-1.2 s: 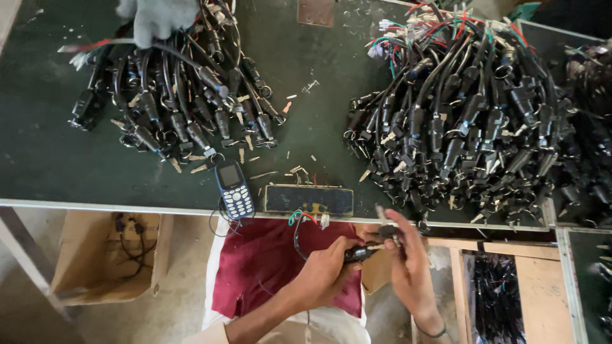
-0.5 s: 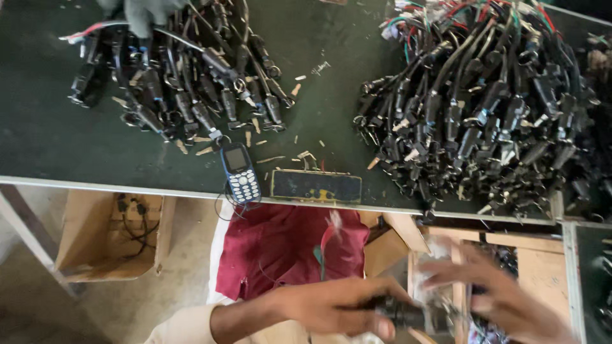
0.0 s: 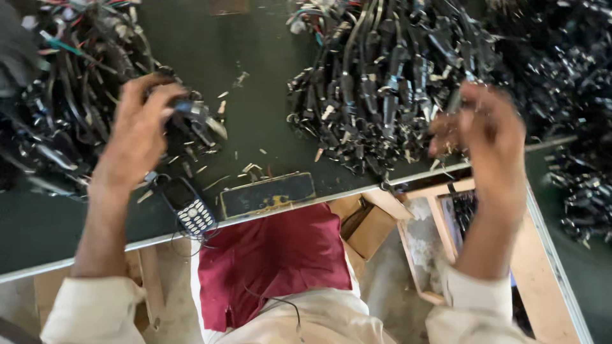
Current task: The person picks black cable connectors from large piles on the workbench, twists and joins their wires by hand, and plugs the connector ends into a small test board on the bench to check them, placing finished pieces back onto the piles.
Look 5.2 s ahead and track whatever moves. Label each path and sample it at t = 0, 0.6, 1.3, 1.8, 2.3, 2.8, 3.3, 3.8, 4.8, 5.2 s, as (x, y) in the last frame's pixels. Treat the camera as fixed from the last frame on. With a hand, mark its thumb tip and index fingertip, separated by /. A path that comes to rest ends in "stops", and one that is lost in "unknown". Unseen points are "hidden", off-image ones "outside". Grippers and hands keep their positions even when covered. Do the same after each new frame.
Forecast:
black key switch with cable and coloured wires: hidden hidden (293, 226) (288, 234) (294, 241) (296, 241) (294, 244) (291, 249) stops
left hand: (172, 114)/(185, 91) (278, 228)/(285, 199) (293, 225)/(299, 227) (288, 227)/(295, 229) (293, 233)/(301, 229) (300, 238)/(305, 252) (297, 235)/(299, 241) (294, 252)/(295, 253) (299, 243)/(302, 252) (301, 244)/(304, 253)
right hand: (471, 115)/(473, 92) outside/(554, 6) (319, 216)/(308, 212) (317, 207)/(304, 207) (303, 218)/(302, 216) (297, 221)/(290, 225) (297, 223)/(292, 223) (291, 237)/(287, 238) (304, 230)/(303, 230) (299, 232)/(302, 237)

